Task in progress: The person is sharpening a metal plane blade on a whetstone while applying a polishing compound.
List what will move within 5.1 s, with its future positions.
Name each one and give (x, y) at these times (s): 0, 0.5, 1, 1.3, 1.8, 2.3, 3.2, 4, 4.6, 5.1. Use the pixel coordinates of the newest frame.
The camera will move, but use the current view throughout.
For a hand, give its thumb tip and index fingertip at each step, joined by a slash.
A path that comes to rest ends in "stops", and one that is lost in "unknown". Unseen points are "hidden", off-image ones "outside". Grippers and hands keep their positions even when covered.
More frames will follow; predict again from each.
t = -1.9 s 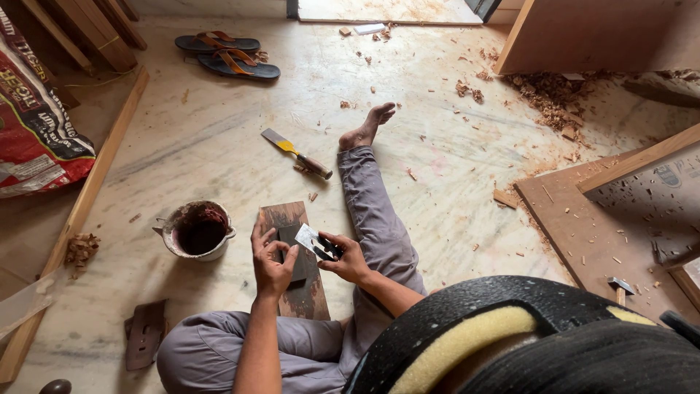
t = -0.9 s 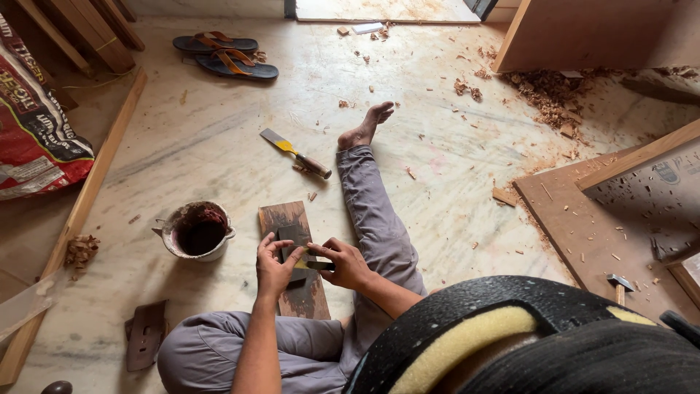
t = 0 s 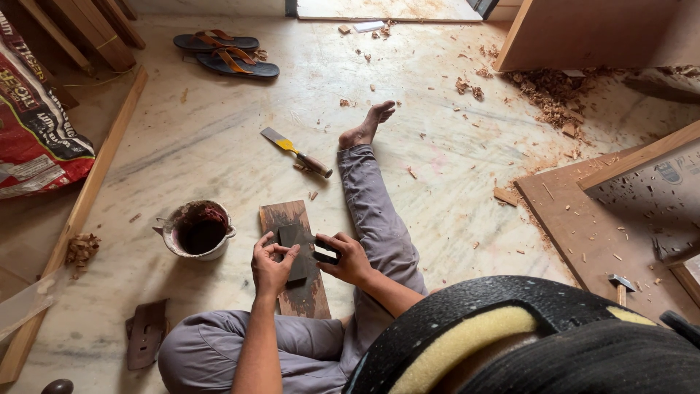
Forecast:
slotted metal plane blade: (317, 250) (311, 264) (313, 259) (317, 251) (313, 255) (314, 253) (312, 256) (311, 262) (313, 252) (317, 240)
right hand: (319, 265)/(317, 234) (318, 274)/(306, 246) (319, 271)/(310, 242) (320, 265)/(316, 235) (320, 267)/(313, 239) (319, 266)/(315, 237) (316, 268)/(309, 239) (315, 272)/(304, 245) (316, 267)/(311, 237) (320, 257)/(322, 227)

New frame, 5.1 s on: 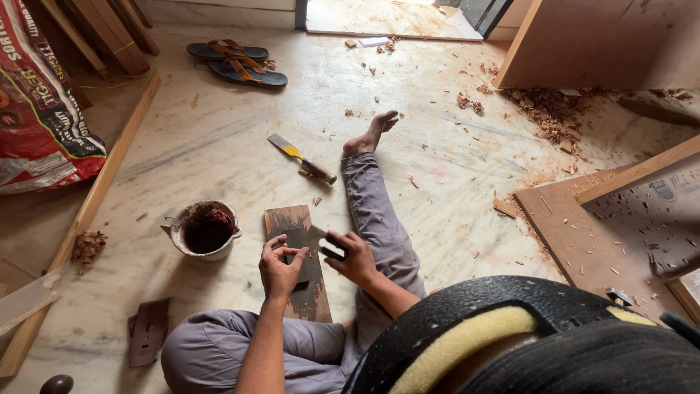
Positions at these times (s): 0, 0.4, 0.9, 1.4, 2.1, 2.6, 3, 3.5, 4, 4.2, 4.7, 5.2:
slotted metal plane blade: (324, 243) (321, 250) (319, 251) (317, 253) (320, 261) (326, 273) (327, 267) (318, 268) (322, 270) (316, 236) (317, 241) (317, 254)
left hand: (306, 249)/(298, 252) (295, 242)/(289, 251) (291, 249)/(292, 246) (282, 245)/(286, 238) (293, 245)/(286, 242) (310, 304)/(309, 280) (319, 307)/(305, 269) (325, 312)/(292, 265) (325, 307)/(293, 259) (322, 282)/(292, 242) (327, 280)/(292, 239) (321, 296)/(288, 252)
right hand: (326, 260)/(329, 230) (323, 267)/(321, 236) (324, 266)/(321, 235) (323, 270)/(319, 239) (322, 271)/(321, 249) (320, 285)/(306, 267) (318, 273)/(305, 260) (311, 271)/(305, 259) (317, 266)/(301, 252) (312, 245)/(299, 233) (307, 246)/(299, 234) (303, 252)/(291, 243)

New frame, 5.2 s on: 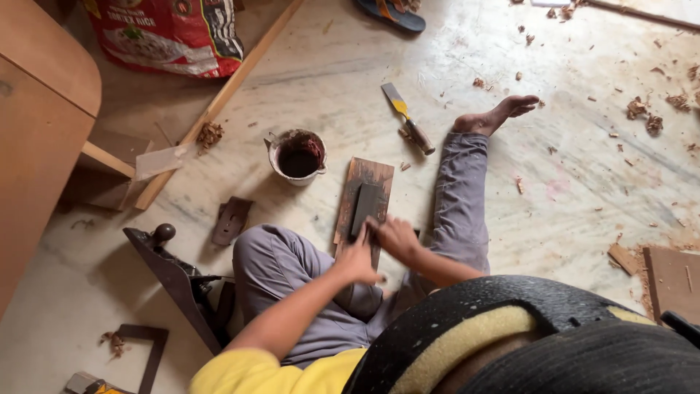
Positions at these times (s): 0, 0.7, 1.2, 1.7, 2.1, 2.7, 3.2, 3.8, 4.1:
slotted metal plane blade: (389, 230) (384, 208) (381, 216) (384, 242) (386, 250) (393, 231) (398, 225) (390, 238) (394, 216)
left hand: (380, 270)/(363, 217) (368, 243)/(357, 205) (373, 264)/(359, 237) (373, 288)/(361, 239) (375, 297)/(360, 254) (380, 270)/(367, 228) (385, 261)/(372, 222) (378, 280)/(363, 235) (386, 254)/(368, 208)
right hand: (377, 223)/(368, 209) (369, 213)/(365, 202) (367, 222)/(363, 209) (369, 241)/(360, 223) (372, 249)/(363, 227) (379, 229)/(376, 212) (382, 224)/(381, 208) (376, 235)/(369, 213) (379, 215)/(375, 198)

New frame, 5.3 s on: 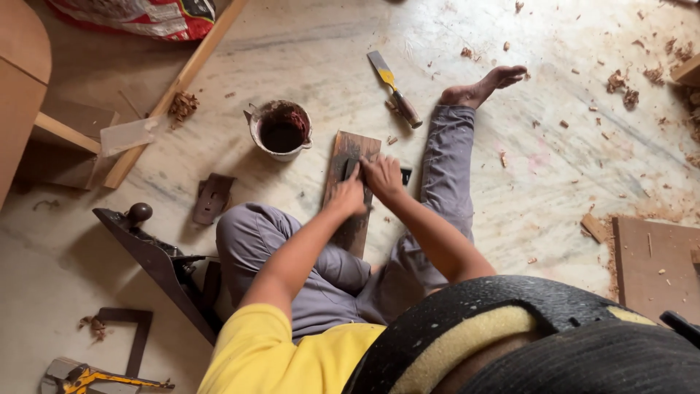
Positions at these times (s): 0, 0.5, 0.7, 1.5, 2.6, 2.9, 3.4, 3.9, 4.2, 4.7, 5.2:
slotted metal plane blade: (383, 172) (378, 171) (379, 200) (378, 187) (380, 190) (378, 206) (383, 201) (386, 187) (383, 199) (376, 199) (377, 191)
left hand: (364, 215)/(355, 193) (362, 213)/(354, 191) (368, 245)/(354, 209) (372, 229)/(353, 182) (367, 234)/(354, 178) (370, 248)/(353, 189) (371, 250)/(360, 198) (371, 240)/(359, 199) (363, 246)/(357, 197) (361, 250)/(347, 205) (361, 242)/(350, 201)
right hand: (366, 173)/(365, 159) (361, 173)/(358, 155) (362, 197)/(358, 177) (360, 183)/(359, 164) (362, 189)/(364, 171) (362, 197)/(362, 178) (366, 197)/(365, 179) (369, 189)/(367, 171) (368, 193)/(364, 177) (357, 197)/(354, 176) (360, 192)/(358, 172)

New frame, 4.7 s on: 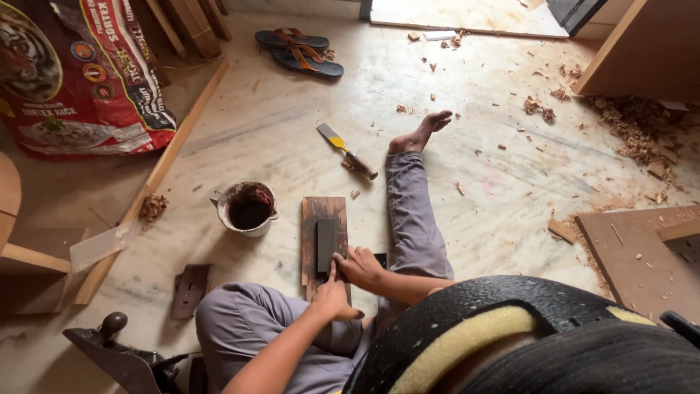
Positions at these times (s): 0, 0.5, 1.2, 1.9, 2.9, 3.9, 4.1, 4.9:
slotted metal plane blade: (360, 260) (360, 253) (359, 247) (364, 239) (363, 233) (356, 237) (363, 260) (360, 264)
left hand: (357, 314)/(335, 272) (355, 305)/(336, 268) (357, 294)/(337, 269) (356, 285)/(342, 263) (359, 277)/(339, 241) (349, 282)/(331, 250) (348, 309)/(334, 263) (353, 307)/(335, 275)
right hand: (343, 262)/(336, 244) (344, 257)/(339, 239) (345, 251)/(341, 238) (349, 241)/(345, 227) (346, 235)/(345, 218) (339, 241)/(337, 226) (342, 260)/(337, 241) (343, 260)/(335, 243)

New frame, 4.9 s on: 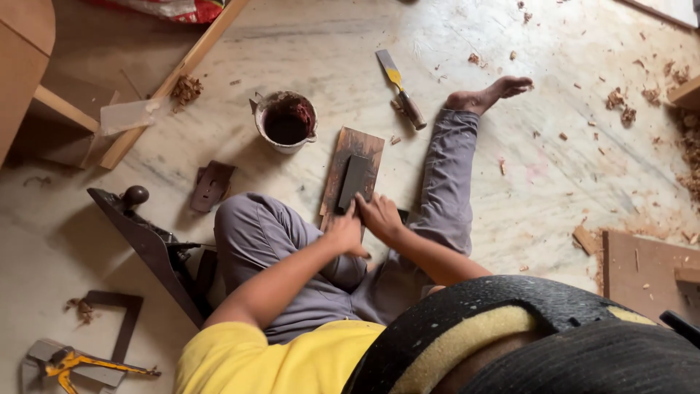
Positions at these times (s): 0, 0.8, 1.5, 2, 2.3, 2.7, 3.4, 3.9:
slotted metal plane blade: (381, 210) (381, 185) (383, 193) (384, 185) (381, 205) (378, 205) (380, 185) (374, 192)
left hand: (364, 248)/(353, 214) (362, 224)/(352, 202) (359, 227)/(356, 199) (366, 223)/(355, 186) (367, 252)/(356, 201) (361, 241)/(353, 199) (366, 227)/(352, 190) (364, 236)/(347, 191)
right hand: (364, 202)/(360, 183) (364, 185)/(360, 171) (363, 194)/(362, 176) (365, 183)/(365, 166) (358, 205)/(358, 184) (360, 199)/(358, 177) (362, 187)/(361, 169) (357, 192)/(355, 176)

